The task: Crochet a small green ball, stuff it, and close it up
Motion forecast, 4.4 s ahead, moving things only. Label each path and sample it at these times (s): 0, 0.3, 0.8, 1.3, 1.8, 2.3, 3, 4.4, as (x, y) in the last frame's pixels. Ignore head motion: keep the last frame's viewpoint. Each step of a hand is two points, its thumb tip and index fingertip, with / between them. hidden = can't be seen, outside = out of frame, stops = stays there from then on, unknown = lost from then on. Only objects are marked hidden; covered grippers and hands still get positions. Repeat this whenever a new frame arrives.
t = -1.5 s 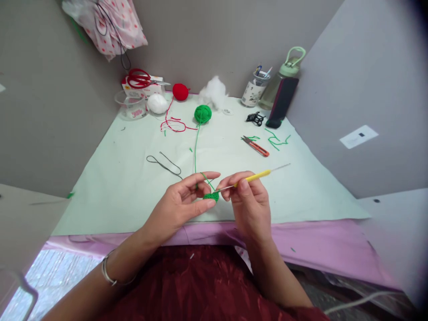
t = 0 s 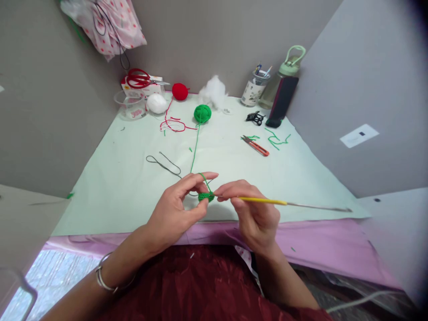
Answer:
small green crocheted ball: (206, 196) (205, 192) (204, 190) (207, 195) (201, 189) (210, 195) (211, 197) (208, 192)
yellow-handled crochet hook: (262, 201) (247, 237) (245, 232) (242, 230) (262, 201) (250, 191) (249, 185) (266, 216)
left hand: (209, 198)/(216, 177) (207, 194)/(216, 176) (209, 190)/(210, 186) (211, 189)/(214, 170) (201, 192)/(209, 173) (215, 194)/(217, 173) (209, 188)/(217, 175) (214, 195)/(215, 177)
right hand: (232, 199)/(221, 198) (220, 206)/(208, 204) (219, 207)/(207, 201) (217, 204)/(208, 197) (237, 193)/(229, 192) (226, 189)/(217, 188) (228, 183)/(219, 182) (233, 204)/(222, 198)

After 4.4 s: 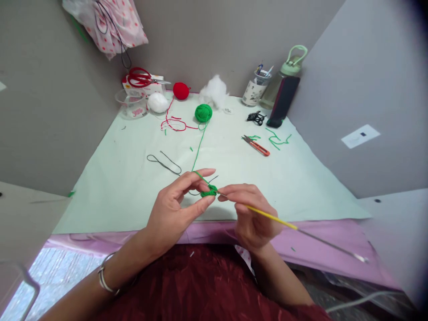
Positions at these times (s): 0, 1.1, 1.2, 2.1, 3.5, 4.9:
yellow-handled crochet hook: (267, 216) (242, 223) (266, 194) (261, 181) (265, 194) (251, 187)
left hand: (215, 194)/(216, 176) (215, 188)/(220, 174) (210, 184)/(217, 174) (213, 201)/(218, 178) (211, 191)/(213, 169) (219, 194)/(210, 187)
right hand: (234, 203)/(223, 198) (219, 197)/(211, 193) (237, 188)/(227, 184) (243, 184)/(232, 189) (241, 188)/(232, 189) (227, 185)/(219, 183)

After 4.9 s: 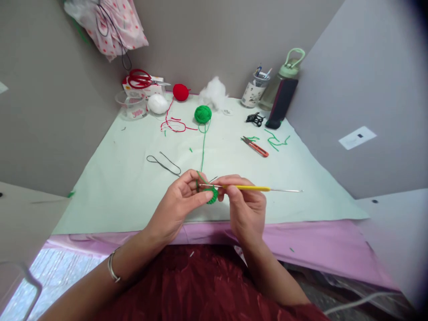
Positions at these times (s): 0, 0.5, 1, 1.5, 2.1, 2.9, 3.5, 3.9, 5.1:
small green crocheted ball: (211, 195) (214, 204) (155, 106) (214, 130) (221, 133) (191, 140) (198, 159) (203, 161) (203, 161)
yellow-handled crochet hook: (250, 188) (318, 135) (266, 123) hidden hidden (223, 145) stops
large clump of white stuffing: (214, 94) (214, 94) (214, 94) (214, 94) (214, 94) (214, 94) (211, 89) hidden (203, 89)
left hand: (218, 194)/(210, 187) (223, 207)/(220, 200) (145, 84)/(149, 93) (213, 130)/(213, 129) (187, 133)/(196, 127) (191, 143)/(188, 145) (190, 156)/(204, 156) (189, 149)/(199, 149) unknown
right hand: (226, 186)/(218, 184) (291, 129)/(282, 130) (270, 133)/(258, 130) (224, 126)/(209, 128) (224, 129)/(220, 126) (203, 147)/(200, 159) (211, 89)/(215, 81) unknown

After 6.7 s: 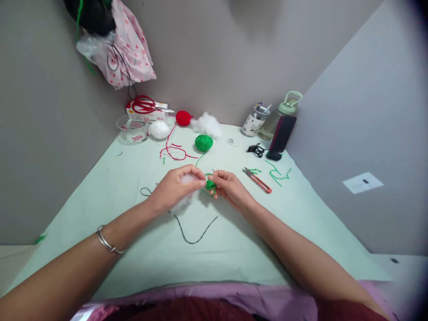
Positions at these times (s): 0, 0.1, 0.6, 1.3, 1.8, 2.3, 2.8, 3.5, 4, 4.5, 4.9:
small green crocheted ball: (210, 185) (210, 188) (205, 189) (201, 192) (197, 200) (199, 200) (217, 186) (214, 191) (215, 188) (216, 186) (204, 183)
small tuft of white stuffing: (185, 190) (192, 186) (191, 201) (185, 199) (185, 203) (202, 193) (200, 188) (197, 192) (192, 190) (200, 192) (199, 197)
left hand: (208, 182)/(203, 180) (209, 190)/(205, 183) (207, 189)/(203, 188) (201, 192)/(196, 192) (200, 186)/(195, 181) (208, 188)/(218, 188) (203, 191)/(198, 186) (198, 193)/(195, 190) (192, 189)/(186, 186) (203, 189)/(198, 187) (204, 191)/(198, 185)
right hand: (206, 176)/(212, 183) (206, 178)/(211, 185) (215, 177)/(218, 174) (215, 176)/(215, 183) (198, 202)/(206, 211) (200, 201)/(209, 209) (212, 191)/(207, 190) (205, 191)/(200, 192) (200, 194)/(205, 203) (208, 190)/(212, 193) (207, 189)/(213, 197)

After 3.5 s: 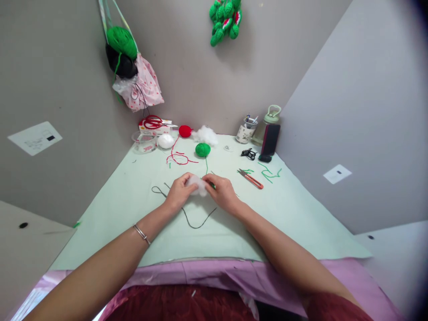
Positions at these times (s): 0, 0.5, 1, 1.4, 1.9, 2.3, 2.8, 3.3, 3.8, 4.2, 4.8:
small green crocheted ball: (212, 185) (213, 182) (214, 180) (204, 178) (202, 178) (198, 180) (199, 178) (202, 177) (199, 181) (207, 176) (200, 177)
left hand: (199, 185)/(197, 183) (194, 183)/(190, 179) (202, 180)/(199, 180) (203, 182)/(199, 179) (202, 180)/(199, 180) (203, 181)/(194, 181) (203, 176)/(195, 180) (205, 175)/(198, 179) (205, 182)/(195, 181) (201, 174)/(200, 180) (203, 181)/(195, 182)
right hand: (205, 184)/(201, 185) (200, 185)/(204, 192) (207, 183)/(210, 186) (206, 181)/(211, 187) (203, 184)/(208, 188) (200, 188)/(202, 193) (207, 174)/(211, 178) (203, 181)/(207, 187) (203, 186)/(206, 191) (207, 179)/(212, 185) (205, 185)/(206, 190)

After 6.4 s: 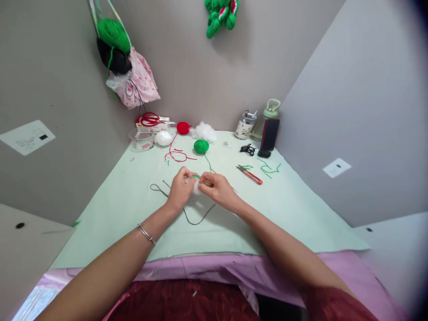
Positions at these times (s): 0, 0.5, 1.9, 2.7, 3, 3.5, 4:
right hand: (200, 186)/(202, 189) (201, 181)/(203, 187) (203, 183)/(205, 187) (200, 182)/(203, 187) (197, 176)/(208, 185) (201, 187)/(202, 188) (204, 181)/(208, 183)

